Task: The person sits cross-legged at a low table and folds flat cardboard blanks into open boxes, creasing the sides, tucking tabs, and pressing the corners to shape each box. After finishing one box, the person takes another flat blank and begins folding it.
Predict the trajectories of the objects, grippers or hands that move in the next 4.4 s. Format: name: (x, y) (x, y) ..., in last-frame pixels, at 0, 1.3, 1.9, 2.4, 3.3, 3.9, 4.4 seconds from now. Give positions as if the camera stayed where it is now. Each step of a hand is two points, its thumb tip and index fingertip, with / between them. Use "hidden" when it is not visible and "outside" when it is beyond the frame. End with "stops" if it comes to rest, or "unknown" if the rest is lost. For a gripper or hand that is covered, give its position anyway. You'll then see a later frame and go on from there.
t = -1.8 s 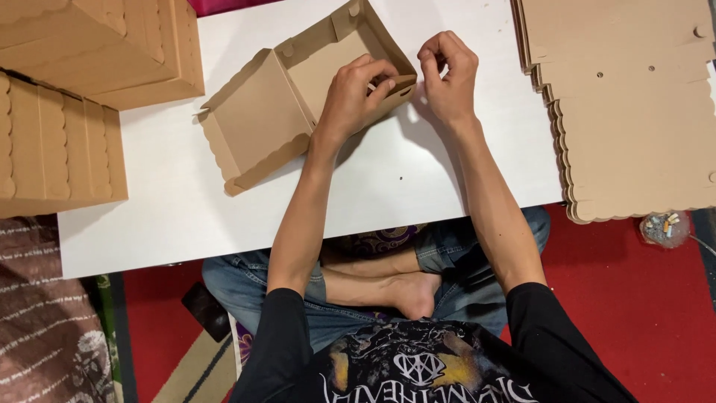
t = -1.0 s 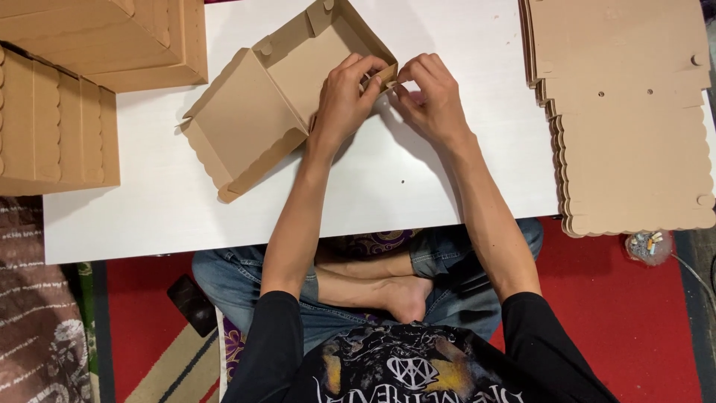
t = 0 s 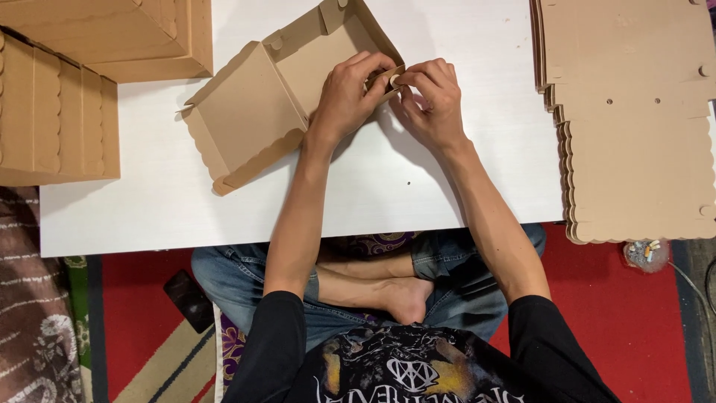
left hand: (387, 80)/(395, 74) (398, 105)/(394, 81) (394, 101)/(392, 83) (392, 99)/(385, 89) (389, 98)/(385, 86) (387, 97)/(383, 100) (387, 96)/(386, 97)
right hand: (399, 90)/(395, 87) (390, 95)/(390, 65) (399, 94)/(398, 75) (400, 92)/(402, 80) (400, 96)/(398, 87) (401, 95)/(402, 97) (401, 89)/(396, 89)

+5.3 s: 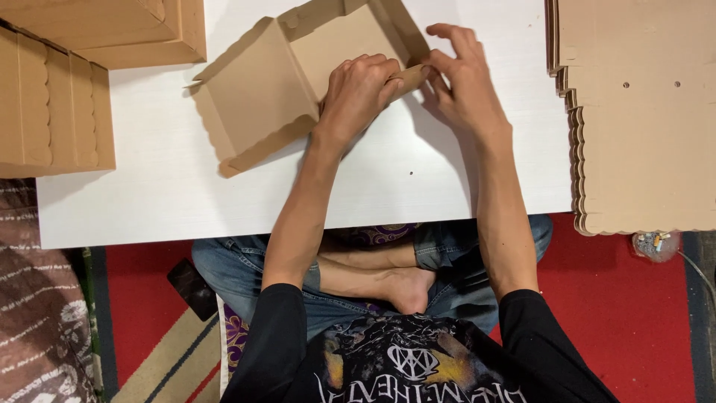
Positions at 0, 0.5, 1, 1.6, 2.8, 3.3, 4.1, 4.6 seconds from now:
brown cardboard box with scalloped lid: (300, 67) (321, 58) (335, 55) (349, 54) (344, 47) stops
left hand: (395, 87)/(392, 84) (392, 85)/(398, 79) (389, 58)/(397, 50) (362, 104)/(360, 101) (370, 96)/(375, 87) stops
right hand: (430, 71)/(421, 73) (427, 78)/(432, 81) (430, 94)/(429, 85) (378, 110)/(380, 105) (387, 99)/(386, 95) stops

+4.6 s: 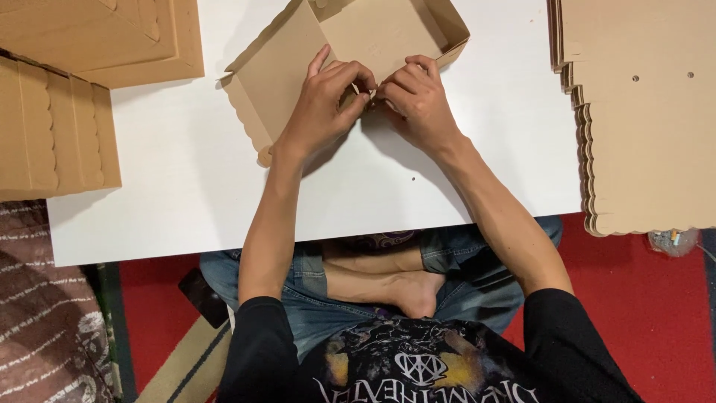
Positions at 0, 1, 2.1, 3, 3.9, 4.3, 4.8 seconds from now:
left hand: (364, 97)/(368, 91) (365, 95)/(370, 87) (373, 112)/(376, 80) (368, 107)/(371, 103) (375, 109)/(370, 111) stops

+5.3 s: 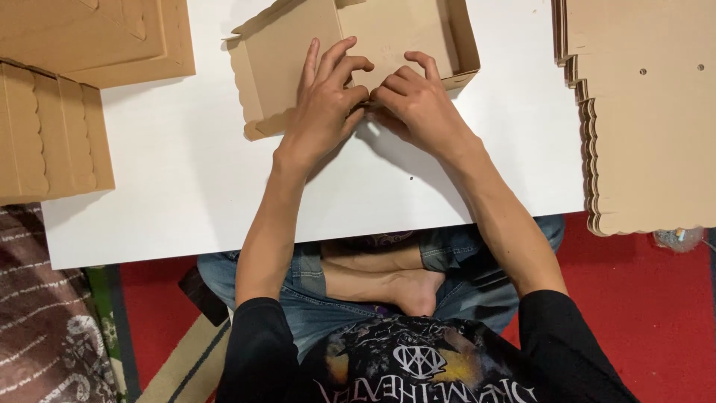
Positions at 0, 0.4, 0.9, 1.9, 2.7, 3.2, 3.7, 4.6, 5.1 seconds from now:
brown cardboard box with scalloped lid: (346, 43) (347, 44) (344, 45) (347, 48) (347, 49) (346, 51) (360, 38) (397, 33) (402, 28)
left hand: (367, 109)/(360, 110) (374, 105)/(369, 109) (372, 108)/(367, 104) (377, 109)/(372, 113) (375, 112)/(369, 113) (370, 113)/(367, 110) (374, 101)/(388, 71) (359, 107)/(360, 97) (326, 124)/(329, 110)
right hand: (373, 110)/(377, 105) (381, 102)/(383, 103) (389, 107)/(385, 101) (380, 107)/(385, 108) (384, 109)/(388, 109) (385, 109)/(389, 107) (411, 96)/(405, 91) (407, 81)/(405, 78) (405, 91)/(409, 83)

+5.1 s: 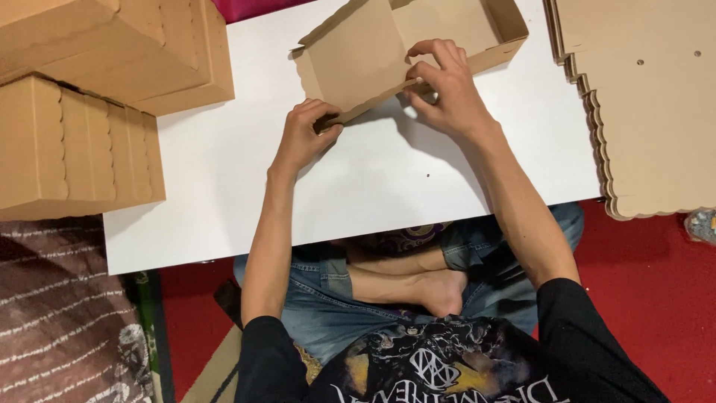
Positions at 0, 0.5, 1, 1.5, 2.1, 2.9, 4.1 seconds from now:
left hand: (339, 129)/(341, 116) (313, 132)/(312, 130) (319, 130)/(315, 126) (328, 117)/(329, 113) (328, 115)/(331, 111) (324, 113)/(322, 103) (324, 115)/(327, 105)
right hand: (407, 92)/(410, 85) (392, 98)/(380, 91) (339, 118)/(346, 122) (336, 119)/(340, 125) (337, 112)/(335, 116) (343, 109)/(337, 110) (338, 113)/(333, 114)

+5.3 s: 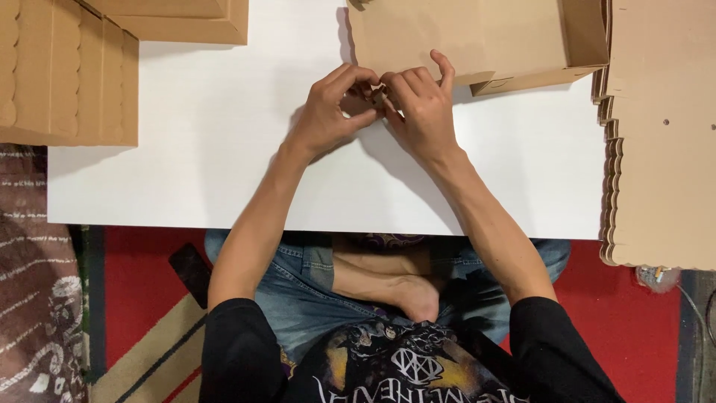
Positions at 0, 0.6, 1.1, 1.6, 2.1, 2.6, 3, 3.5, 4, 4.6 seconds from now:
brown cardboard box with scalloped lid: (483, 28) (486, 28) (485, 29) (485, 29) (485, 31) (482, 34) (482, 37) (468, 39) (412, 87) (414, 92)
left hand: (378, 114)/(380, 87) (371, 111)/(377, 93) (370, 109)/(378, 96) (372, 107)/(376, 99) (370, 102)/(377, 97) (373, 108)/(374, 110) (376, 108)/(375, 111) (365, 106)/(356, 126) (362, 69)/(369, 70) (397, 160)/(393, 142)
right hand: (385, 94)/(381, 84) (386, 100)/(382, 91) (385, 99)/(386, 97) (385, 99)/(386, 98) (386, 98)/(383, 96) (382, 99)/(380, 98) (382, 98)/(382, 99) (378, 116)/(378, 119) (363, 183)/(355, 179) (511, 129)/(505, 118)

